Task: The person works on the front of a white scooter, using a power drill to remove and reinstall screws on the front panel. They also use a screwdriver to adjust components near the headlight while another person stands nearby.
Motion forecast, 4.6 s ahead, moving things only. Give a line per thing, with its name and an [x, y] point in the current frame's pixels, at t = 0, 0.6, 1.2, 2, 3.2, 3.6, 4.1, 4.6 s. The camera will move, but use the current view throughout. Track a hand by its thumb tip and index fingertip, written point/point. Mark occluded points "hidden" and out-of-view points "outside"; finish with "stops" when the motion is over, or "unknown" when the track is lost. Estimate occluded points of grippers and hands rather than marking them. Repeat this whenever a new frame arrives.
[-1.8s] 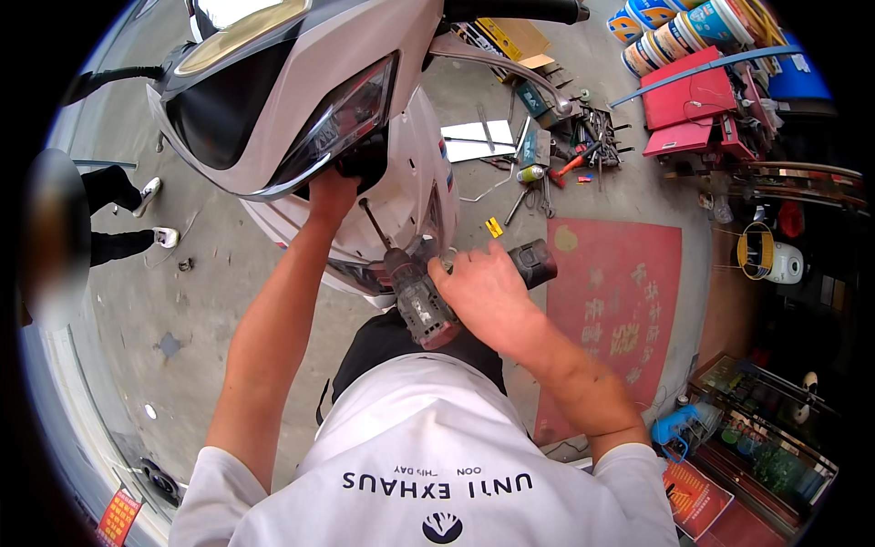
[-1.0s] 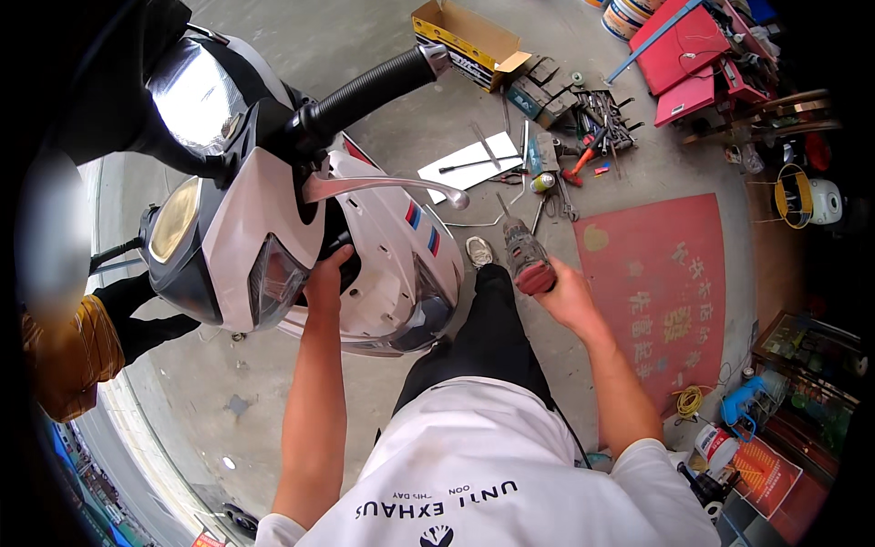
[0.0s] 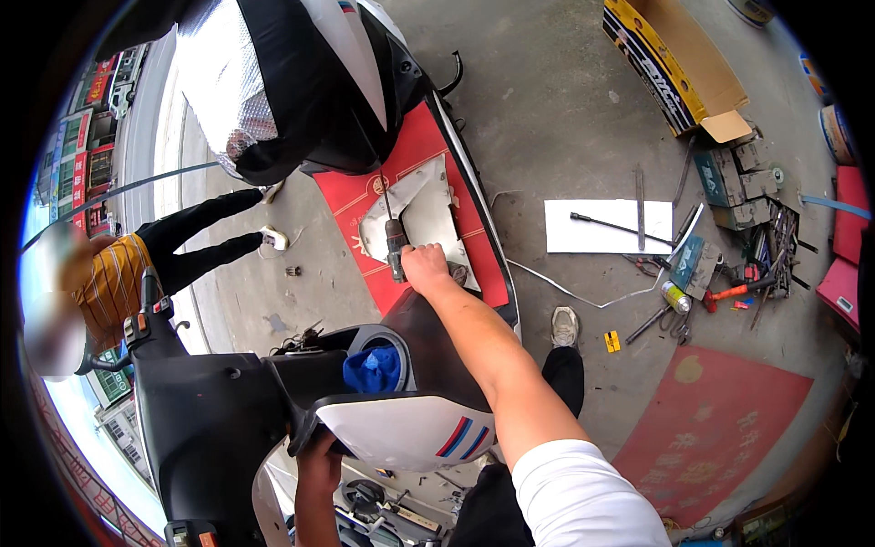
cordless power drill: [401, 252] [396, 285] stops
glossy black scooter front panel with pale underside: [421, 212] [402, 227] [461, 180] outside [322, 474] [327, 474] [315, 495] [310, 510]
left hand: [332, 429]/[325, 407] [337, 429]/[334, 406] [337, 407]/[330, 382] [420, 546]/[424, 539] [348, 442]/[305, 422] [300, 422]/[308, 401] [426, 443]/[441, 433] [429, 442]/[428, 434]
right hand: [412, 262]/[414, 255] [446, 241]/[452, 221] [513, 214]/[527, 184] outside/[611, 517] [426, 419]/[451, 403] [449, 389]/[468, 368] [363, 449]/[323, 428] [336, 435]/[315, 412]

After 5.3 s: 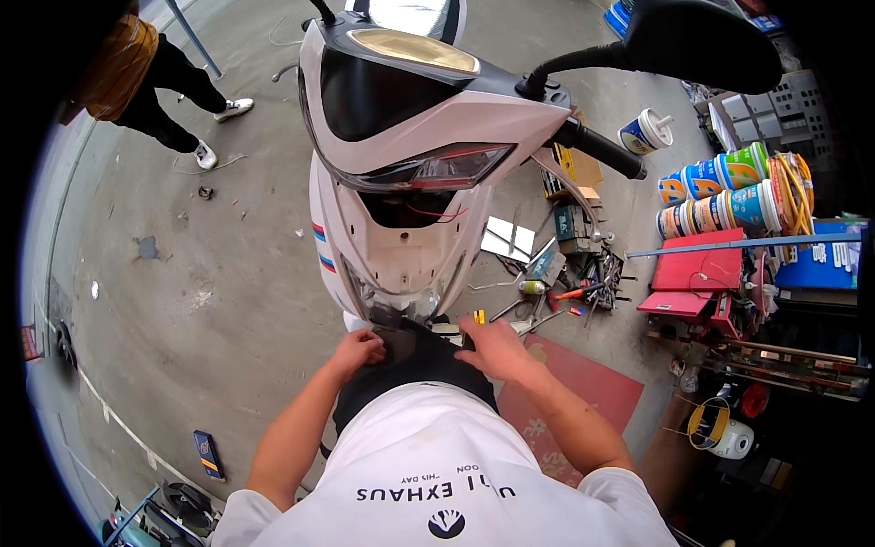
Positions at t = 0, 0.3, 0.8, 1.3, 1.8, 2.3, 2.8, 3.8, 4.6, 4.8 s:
glossy black scooter front panel with pale underside: [414, 350] [567, 312] [515, 160] [413, 150] stops
left hand: [379, 342]/[380, 342] [335, 354]/[332, 356] [337, 285]/[319, 286] [373, 298]/[332, 284] [392, 271]/[357, 256] [365, 287]/[352, 295] [392, 439]/[394, 440] [393, 184]/[385, 171] [400, 187]/[390, 175] [386, 200]/[375, 189]
right hand: [462, 363]/[468, 336] [571, 328]/[577, 321] [501, 181]/[503, 181] [423, 164]/[431, 169] [469, 235]/[464, 239] [497, 187]/[488, 187] [455, 234]/[455, 213] [447, 234]/[447, 240] [450, 245]/[443, 250] [435, 246]/[429, 249]

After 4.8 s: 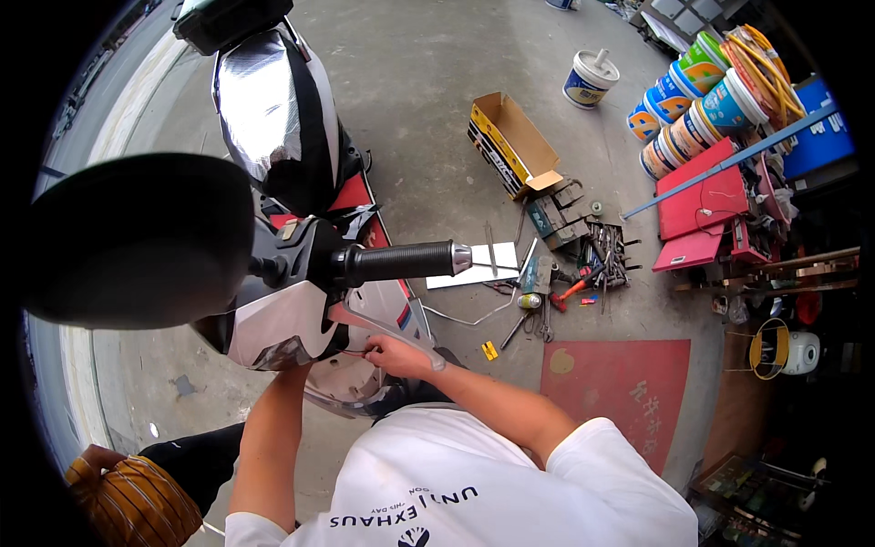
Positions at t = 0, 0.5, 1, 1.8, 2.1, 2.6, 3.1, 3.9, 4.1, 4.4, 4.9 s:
green-handled screwdriver: hidden hidden hidden hidden hidden [586, 258] [590, 271] [596, 301] [546, 341] [427, 378] hidden
left hand: [321, 319]/[311, 310] [315, 335]/[302, 328] [311, 349]/[295, 342] [310, 323]/[298, 310] [269, 334]/[265, 327] [326, 336]/[287, 357] [328, 314]/[290, 330] [390, 340]/[354, 354] [397, 337]/[361, 336] [397, 392]/[390, 388] [409, 522]/[411, 522]
right hand: [367, 354]/[367, 355] [372, 354]/[366, 347] [478, 364]/[477, 363] [558, 425]/[556, 426] [565, 413]/[563, 415] [575, 260]/[576, 261] [586, 254]/[586, 259] [587, 300]/[586, 301] [545, 349]/[529, 344] [448, 387]/[425, 370] [346, 364]/[340, 354]

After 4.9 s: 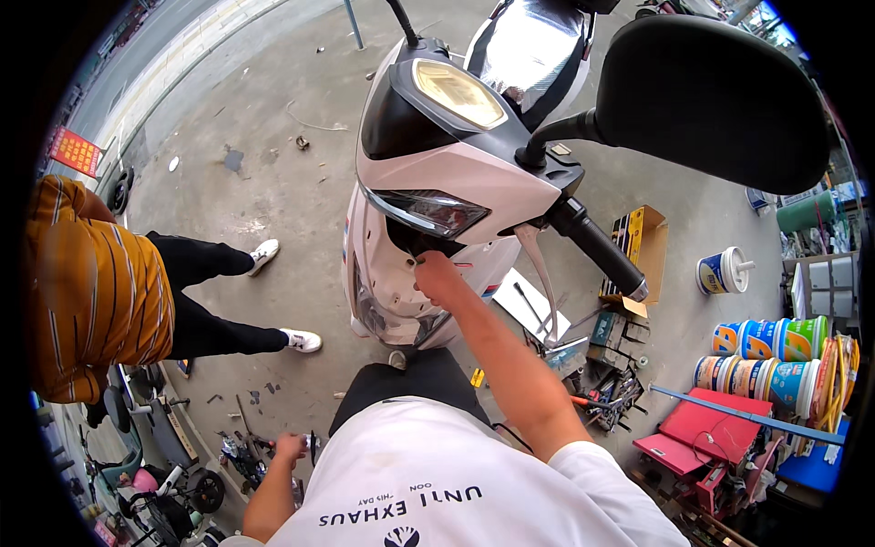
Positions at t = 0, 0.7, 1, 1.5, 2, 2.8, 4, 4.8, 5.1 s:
left hand: [305, 435]/[305, 436] [418, 214]/[438, 205] [426, 212]/[445, 201] [424, 214]/[442, 199] [425, 214]/[443, 197] [421, 216]/[440, 195] [416, 215]/[433, 192] [425, 206]/[451, 193] [421, 210]/[444, 192]
right hand: [420, 272]/[418, 261] [427, 280]/[427, 278] [413, 272]/[414, 270] [419, 279]/[421, 276] [418, 287]/[420, 278] [407, 284]/[404, 278] [411, 282]/[410, 278] [412, 284]/[411, 283] [417, 277]/[411, 277]

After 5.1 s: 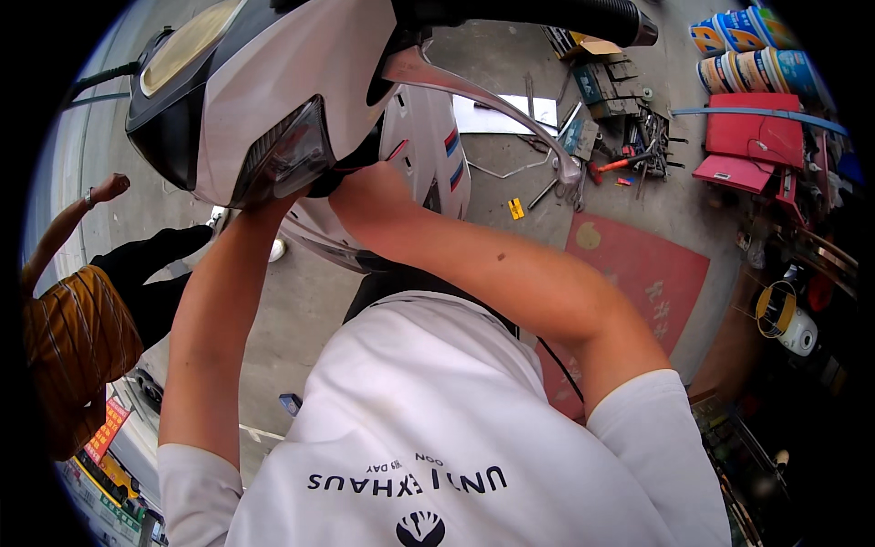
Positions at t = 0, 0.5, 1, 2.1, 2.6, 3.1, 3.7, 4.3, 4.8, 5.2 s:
green-handled screwdriver: hidden hidden [358, 185] hidden hidden hidden [353, 189] [446, 218] [555, 238] [541, 251]
right hand: [365, 209]/[361, 215] [346, 198]/[346, 200] [370, 198]/[365, 196] [362, 207]/[361, 208] [360, 217]/[357, 219] [351, 201]/[348, 203] [374, 206]/[364, 198] [459, 237]/[447, 209] [549, 253]/[552, 243] [539, 266]/[539, 258]

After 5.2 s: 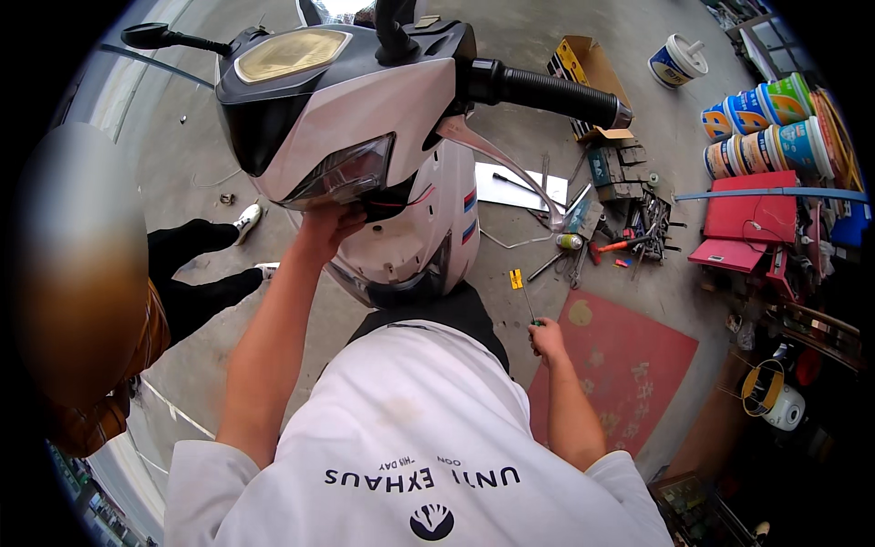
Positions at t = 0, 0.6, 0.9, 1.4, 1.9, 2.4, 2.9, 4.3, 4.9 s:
green-handled screwdriver: [533, 316] [572, 275] hidden hidden hidden hidden hidden hidden hidden
left hand: [353, 208]/[353, 194] [364, 221]/[367, 210] [361, 219]/[366, 203] [364, 218]/[370, 198] [371, 219]/[373, 198] [374, 220]/[376, 198] [374, 222]/[376, 200] [386, 224]/[389, 208] [383, 221]/[388, 207]
right hand: [530, 329]/[531, 322] [578, 282]/[586, 275] [471, 223]/[466, 232] [392, 224]/[392, 219] [384, 221]/[391, 218] [384, 220]/[392, 219] [383, 218]/[392, 217] [381, 216]/[386, 219] [380, 207]/[389, 206]

